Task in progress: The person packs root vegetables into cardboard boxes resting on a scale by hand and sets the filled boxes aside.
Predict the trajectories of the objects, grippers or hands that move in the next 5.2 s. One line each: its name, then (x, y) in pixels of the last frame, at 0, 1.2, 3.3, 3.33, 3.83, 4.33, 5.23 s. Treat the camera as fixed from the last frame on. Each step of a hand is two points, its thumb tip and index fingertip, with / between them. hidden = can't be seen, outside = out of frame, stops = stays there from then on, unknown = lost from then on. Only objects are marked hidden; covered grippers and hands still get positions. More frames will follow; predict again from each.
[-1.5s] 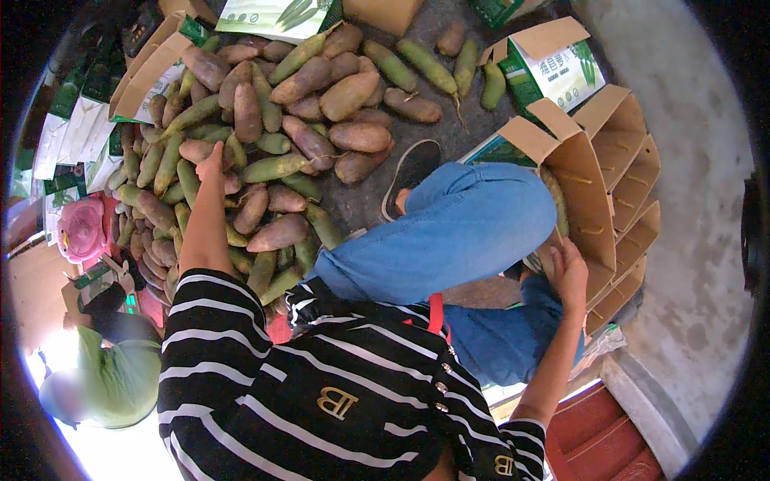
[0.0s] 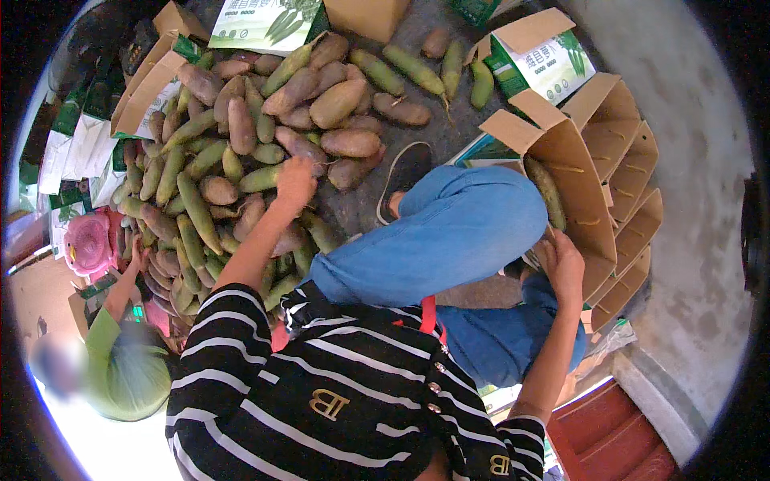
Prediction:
thick green radish: (269, 177) (353, 108) (557, 198) stops
oblong reddish-brown radish: (249, 216) (249, 216) (271, 206) (272, 205) (553, 118) (548, 160) (530, 165)
left hand: (312, 179)/(309, 165) (327, 116)/(310, 91) (265, 210)/(252, 195) (265, 210)/(251, 193) (519, 140)/(511, 47) (537, 154)/(543, 134) (543, 154)/(543, 136)

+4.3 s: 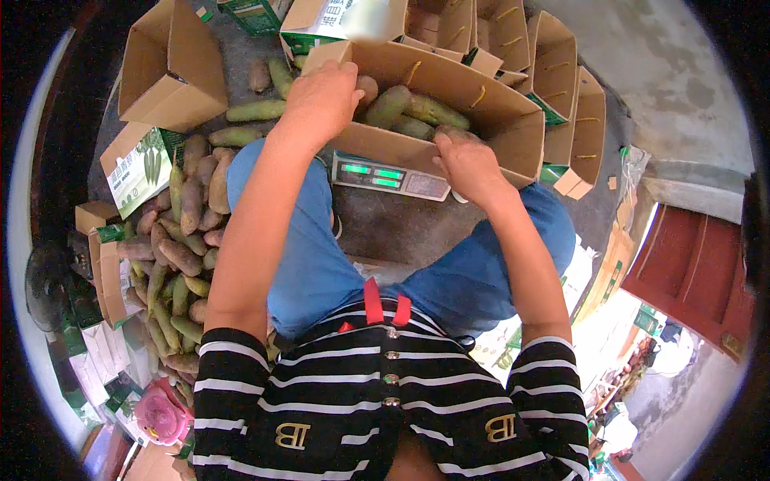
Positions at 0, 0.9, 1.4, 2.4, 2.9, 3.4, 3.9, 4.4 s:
open cardboard box with yellow handles: (433, 114) (433, 114) (433, 114) (433, 114) (433, 114) (443, 119) (452, 120) (544, 266)
thick green radish: (387, 107) (387, 107) (388, 112) (406, 121) stops
oblong reddish-brown radish: (365, 91) (361, 109) hidden hidden hidden (367, 104) (367, 104) hidden
left hand: (354, 96)/(347, 75) (361, 89)/(352, 75) (363, 89)/(354, 76) (369, 78)/(354, 68) (362, 68)/(366, 60) (342, 78)/(332, 74) (351, 59)/(339, 56) (518, 225)/(511, 220)
right hand: (438, 161)/(444, 146) (447, 154)/(456, 145) (408, 109)/(410, 98) (560, 170)/(556, 179) (555, 187)/(547, 206) (556, 393)/(541, 376) (524, 162)/(527, 169) (579, 314)/(576, 320)

